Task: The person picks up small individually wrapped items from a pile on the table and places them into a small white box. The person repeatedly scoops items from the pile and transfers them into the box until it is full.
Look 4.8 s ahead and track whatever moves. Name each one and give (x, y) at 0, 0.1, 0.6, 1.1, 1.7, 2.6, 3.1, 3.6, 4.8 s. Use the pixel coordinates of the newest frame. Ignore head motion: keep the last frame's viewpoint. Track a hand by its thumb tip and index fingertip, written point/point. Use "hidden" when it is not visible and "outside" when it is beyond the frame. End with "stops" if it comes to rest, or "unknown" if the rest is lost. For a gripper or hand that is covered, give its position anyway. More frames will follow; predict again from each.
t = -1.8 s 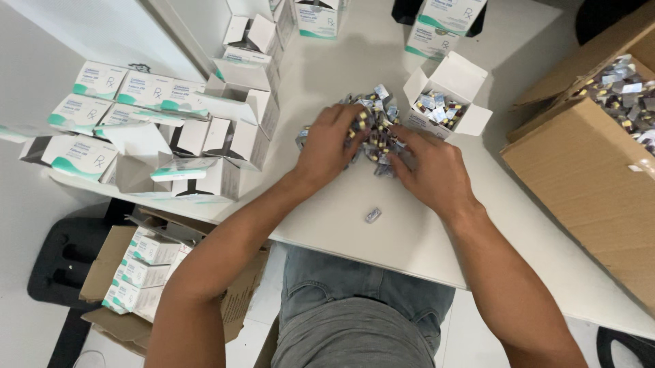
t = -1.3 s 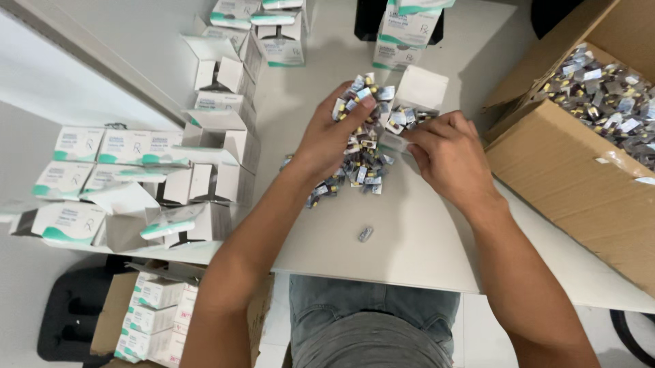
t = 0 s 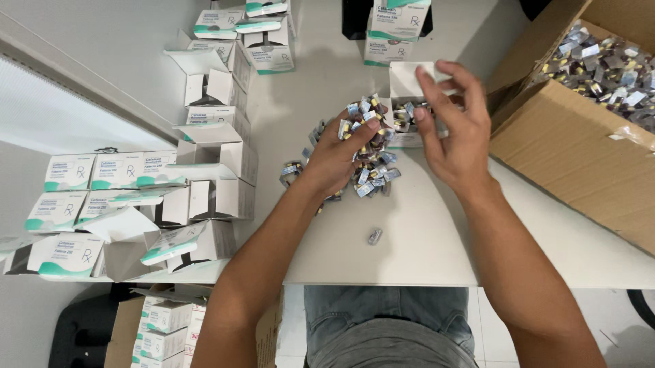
handful of blister-wrapped capsules: (363, 123) (363, 123) (362, 123) (372, 135) (360, 128) (362, 131) (366, 132) (371, 135) (367, 139)
left hand: (374, 121)/(380, 111) (372, 122)/(377, 111) (370, 121)/(374, 109) (393, 139)/(392, 128) (368, 119)/(374, 112) (374, 121)/(381, 114) (387, 132)/(385, 126) (392, 142)/(392, 133) (390, 138)/(387, 130)
right hand: (421, 111)/(421, 79) (388, 132)/(394, 99) (421, 111)/(421, 99) (403, 119)/(405, 109) (381, 141)/(383, 113) (408, 122)/(416, 98) (390, 144)/(390, 115) (411, 114)/(417, 109) (418, 131)/(404, 122)

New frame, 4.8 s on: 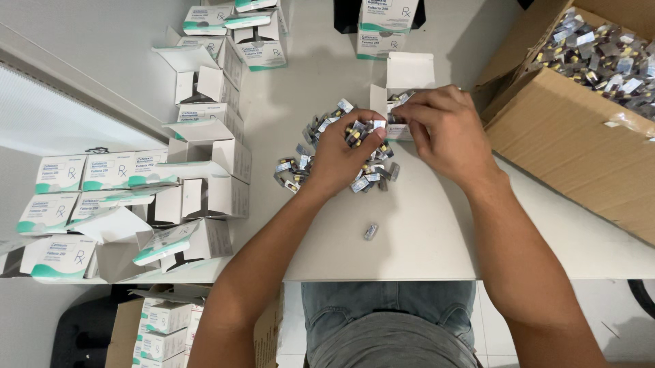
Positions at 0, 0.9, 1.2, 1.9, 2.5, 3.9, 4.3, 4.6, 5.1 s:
open white medicine box with capsules: (407, 105) (407, 105) (407, 105) (407, 105) (407, 105) (410, 101) (415, 98) (439, 89) (427, 86)
stack of closed white and teal medicine boxes: (386, 19) (386, 19) (386, 19) (386, 19) (386, 19) (386, 19) (386, 19) (386, 19) outside
handful of blister-wrapped capsules: (361, 133) (359, 136) (360, 138) (357, 138) (357, 142) (353, 135) (353, 134) (353, 134) (344, 131)
left hand: (385, 131)/(382, 124) (367, 116)/(385, 119) (375, 124)/(388, 121) (362, 117)/(383, 120) (362, 113)/(376, 119) (357, 111)/(369, 115) (358, 111)/(369, 114) (358, 111)/(368, 113) (349, 106)/(360, 106)
right hand: (413, 123)/(399, 114) (374, 133)/(373, 113) (384, 129)/(380, 114) (377, 143)/(374, 121) (419, 109)/(419, 87) (417, 119)/(415, 113) (418, 125)/(412, 111) (434, 110)/(435, 89) (388, 30)/outside

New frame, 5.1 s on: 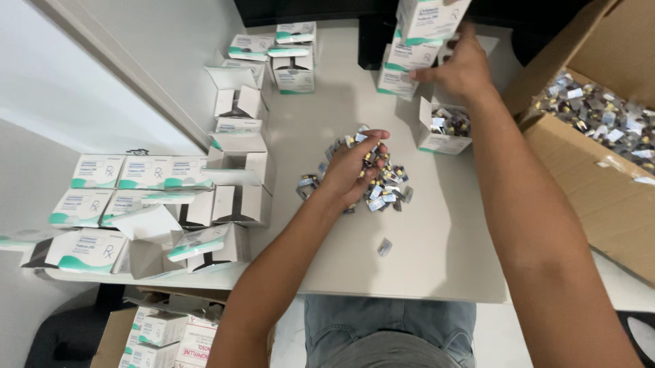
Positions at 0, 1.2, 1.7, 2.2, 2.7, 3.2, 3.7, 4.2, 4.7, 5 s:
open white medicine box with capsules: (447, 125) (444, 126) (429, 129) stops
stack of closed white and teal medicine boxes: (413, 51) (381, 50) stops
handful of blister-wrapped capsules: (369, 156) (375, 157) (377, 159) (369, 156) (378, 160) (381, 162) (383, 164) (376, 156) (383, 166) (383, 160)
left hand: (377, 135)/(386, 137) (378, 134)/(386, 135) (380, 135)/(388, 138) (365, 127)/(380, 136) (376, 135)/(386, 145) (380, 136)/(391, 147) (382, 134)/(394, 149) (400, 148)/(401, 156) (394, 170)/(396, 154) (404, 164)/(399, 156)
right hand: (412, 76)/(454, 19) (459, 147)/(460, 139) (441, 152)/(440, 142) (375, 177)/(372, 157) (425, 131)/(425, 121) (431, 130)/(434, 117) (431, 132)/(427, 114) (422, 142)/(418, 120) (392, 172)/(391, 159) (412, 151)/(414, 145)

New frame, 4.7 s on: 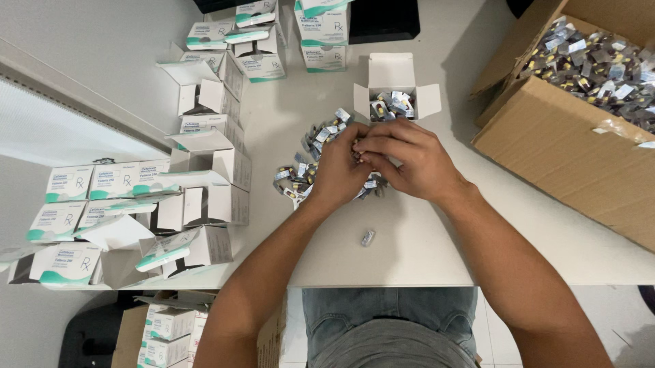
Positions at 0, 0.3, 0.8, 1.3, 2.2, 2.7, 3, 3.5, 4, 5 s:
left hand: (371, 156)/(371, 138) (380, 148)/(375, 140) (372, 150)/(368, 132) (381, 151)/(372, 143) (386, 150)/(386, 145) (351, 120)/(379, 140) (347, 116)/(376, 138) (346, 116)/(375, 138) (346, 116)/(376, 140) (351, 124)/(363, 143)
right hand: (365, 160)/(360, 147) (384, 135)/(385, 129) (375, 153)/(373, 135) (386, 131)/(386, 113) (416, 110)/(415, 103) (375, 150)/(377, 134) (414, 118)/(413, 92) (398, 130)/(393, 113) (391, 129)/(385, 107) (396, 130)/(393, 112)

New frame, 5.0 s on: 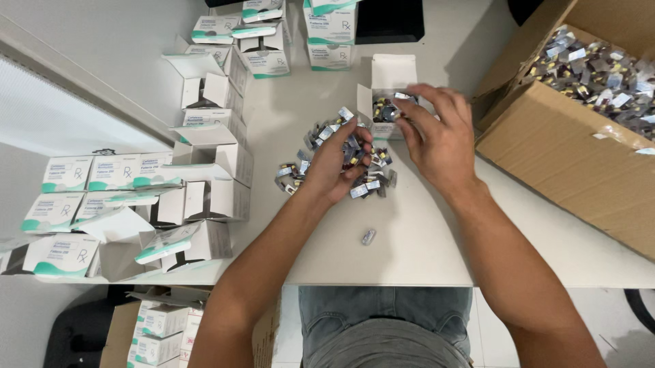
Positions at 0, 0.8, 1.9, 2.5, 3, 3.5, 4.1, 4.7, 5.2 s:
open white medicine box with capsules: (393, 108) (388, 42) (393, 37) stops
white and teal medicine box: (264, 53) (264, 53) (268, 67) (401, 105) (404, 87) (404, 82) (401, 99) (405, 97) (408, 116)
handful of blister-wrapped capsules: (353, 150) (332, 133) (291, 127) (352, 136) (381, 142) hidden hidden (362, 123) (367, 126)
left hand: (352, 120)/(364, 140) (321, 103)/(338, 119) (271, 105)/(284, 109) (372, 124)/(381, 108) (395, 135)/(405, 119) (410, 130)/(424, 104) (394, 120)/(397, 96) (372, 114)/(372, 96) (377, 120)/(379, 113)
right hand: (398, 127)/(396, 108) (393, 54)/(390, 45) (281, 68)/(283, 66) (409, 126)/(408, 110) (418, 124)/(421, 89) (432, 113)/(430, 103) (428, 115)/(427, 107) (411, 115)/(427, 75) (398, 128)/(430, 90)

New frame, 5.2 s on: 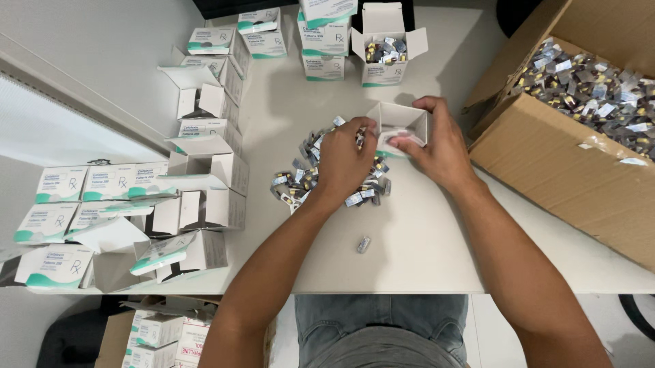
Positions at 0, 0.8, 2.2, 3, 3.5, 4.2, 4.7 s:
white and teal medicine box: (401, 129) (389, 114) stops
handful of blister-wrapped capsules: (360, 138) (339, 134) (320, 146) (347, 170) (346, 165) (346, 173) (356, 177)
left hand: (370, 133)/(372, 125) (335, 106)/(346, 109) (298, 123)/(319, 121) (353, 138)/(359, 145) (336, 129)/(349, 138) (338, 130)/(356, 148) (365, 153)/(371, 156)
right hand: (391, 140)/(422, 103) (384, 141)/(403, 112) (359, 170)/(353, 155) (381, 134)/(364, 125) (343, 171)/(339, 142) (349, 175)/(346, 157) (395, 120)/(397, 104)

